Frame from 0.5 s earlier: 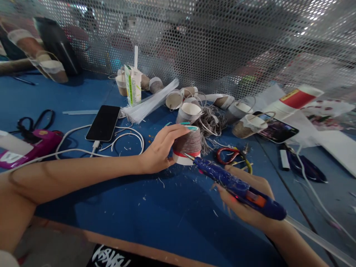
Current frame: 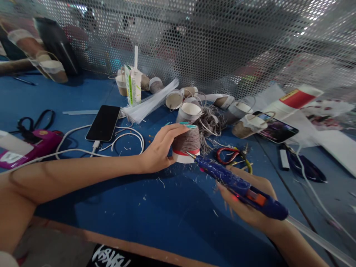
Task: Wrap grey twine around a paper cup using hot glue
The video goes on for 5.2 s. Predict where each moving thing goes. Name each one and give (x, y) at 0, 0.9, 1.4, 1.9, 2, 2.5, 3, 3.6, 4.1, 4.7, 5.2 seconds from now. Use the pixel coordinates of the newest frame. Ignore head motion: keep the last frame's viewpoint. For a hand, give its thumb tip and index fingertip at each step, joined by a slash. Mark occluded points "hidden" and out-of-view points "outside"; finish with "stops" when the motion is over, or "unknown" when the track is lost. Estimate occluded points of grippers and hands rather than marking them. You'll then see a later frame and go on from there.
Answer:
blue hot glue gun: (240, 188) (230, 167) (233, 176) stops
left hand: (181, 150)/(191, 129) (173, 146)/(186, 125) (182, 152)/(192, 132) (177, 150)/(191, 132) (176, 151)/(191, 133) (180, 152)/(191, 131) (178, 152)/(191, 132) (178, 156)/(193, 133) (181, 158)/(188, 125) (181, 156)/(186, 128) (176, 148)/(182, 121)
right hand: (218, 181)/(229, 192) (231, 171)/(247, 167) (196, 194)/(185, 183) (231, 175)/(217, 175) (220, 181)/(203, 176) (228, 173)/(208, 175) (238, 162)/(222, 168) (242, 162)/(229, 167) (222, 174)/(205, 174) (248, 168)/(231, 172) (257, 150)/(252, 170)

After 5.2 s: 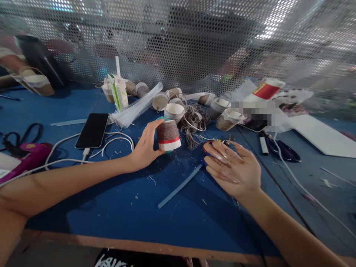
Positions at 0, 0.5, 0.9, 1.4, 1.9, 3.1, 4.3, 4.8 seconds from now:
twine-wrapped paper cup with red stripe: (169, 135) (162, 132) (155, 125) (157, 126) (164, 133) stops
tangled bundle of grey twine: (195, 121) (195, 121) (192, 118) (193, 118) (196, 117) (201, 126) hidden (199, 108)
left hand: (165, 146)/(165, 120) (155, 140)/(159, 118) (150, 135)/(167, 124) (155, 140)/(169, 125) (177, 156)/(176, 129) (188, 130)/(194, 118) (270, 40)/outside unknown
right hand: (229, 138)/(227, 156) (205, 138)/(211, 143) (185, 136)/(191, 135) (190, 132)/(200, 138) (187, 138)/(188, 134) (194, 133)/(194, 137) unknown

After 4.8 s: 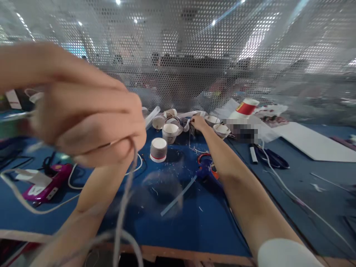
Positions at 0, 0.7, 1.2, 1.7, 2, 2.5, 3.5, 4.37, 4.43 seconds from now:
blue hot glue gun: (207, 171) (207, 171) (207, 171) (207, 171) (207, 171) (207, 171) (197, 156) (198, 157) (199, 157)
strand of grey twine: (181, 164) (174, 179) (175, 207) (172, 207) (169, 210) stops
right hand: (183, 118)/(184, 113) (193, 108)/(188, 116) (185, 137)/(193, 153) (187, 162)/(198, 175) (188, 168)/(190, 175) (228, 163)/(227, 167) (195, 162)/(200, 154) stops

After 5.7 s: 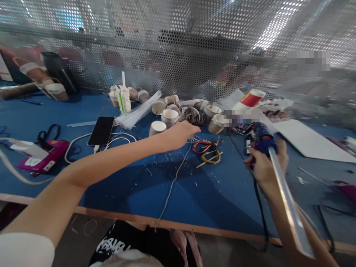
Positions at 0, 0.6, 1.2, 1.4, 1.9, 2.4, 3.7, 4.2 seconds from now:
twine-wrapped paper cup with red stripe: (158, 129) (158, 129) (158, 129) (158, 129) (160, 133) (162, 136) (160, 143) (166, 141)
blue hot glue gun: (264, 141) (211, 136) (197, 140) (196, 141) (201, 146) (200, 145) stops
left hand: (185, 135)/(199, 133) (162, 155)/(173, 152) (161, 154)/(168, 145) (162, 158)/(169, 149) (168, 145)/(157, 123) (164, 149)/(162, 126) (161, 154)/(167, 125) (159, 151)/(173, 128)
right hand: (243, 142)/(257, 144) (203, 138)/(201, 142) (194, 145)/(188, 147) (193, 147)/(187, 149) (195, 149)/(190, 150) (196, 148)/(189, 148) (197, 146)/(192, 147) (201, 144)/(194, 146)

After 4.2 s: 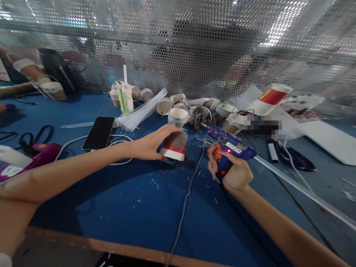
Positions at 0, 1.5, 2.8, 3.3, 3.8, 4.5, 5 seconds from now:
twine-wrapped paper cup with red stripe: (175, 145) (169, 140) (170, 140) (170, 140) (170, 140) (167, 134) (168, 135)
blue hot glue gun: (231, 149) hidden (211, 161) (211, 159) (212, 157) (232, 161) (242, 173)
left hand: (166, 157)/(184, 130) (172, 152)/(169, 125) (174, 151)/(170, 126) (174, 151)/(169, 126) (171, 151)/(169, 125) (172, 145)/(162, 119) (171, 146)/(163, 119)

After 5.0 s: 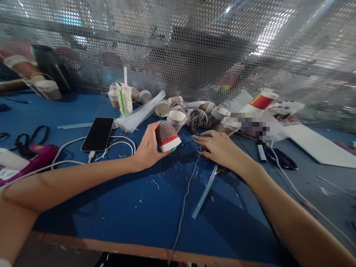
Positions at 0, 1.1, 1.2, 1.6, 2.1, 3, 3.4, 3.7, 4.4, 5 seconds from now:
twine-wrapped paper cup with red stripe: (167, 136) (172, 142) (172, 142) (176, 146) (179, 157) (180, 159) stops
strand of grey twine: (186, 196) (187, 196) (188, 196) (189, 197) (186, 200) (185, 201) stops
left hand: (170, 147)/(163, 122) (173, 156)/(169, 127) (173, 156)/(169, 127) (176, 163)/(174, 130) (172, 186)/(180, 136) (176, 177)/(180, 138) (175, 182)/(179, 150) (176, 182)/(179, 153) (175, 185)/(180, 149) (177, 183)/(182, 155)
right hand: (200, 148)/(193, 142) (198, 138)/(198, 139) (201, 133)/(202, 136) (201, 136)/(206, 135) (199, 145)/(201, 149) (194, 147)/(200, 156) (192, 150)/(197, 158) (193, 149)/(197, 158) (189, 149)/(193, 156) (188, 149)/(194, 157)

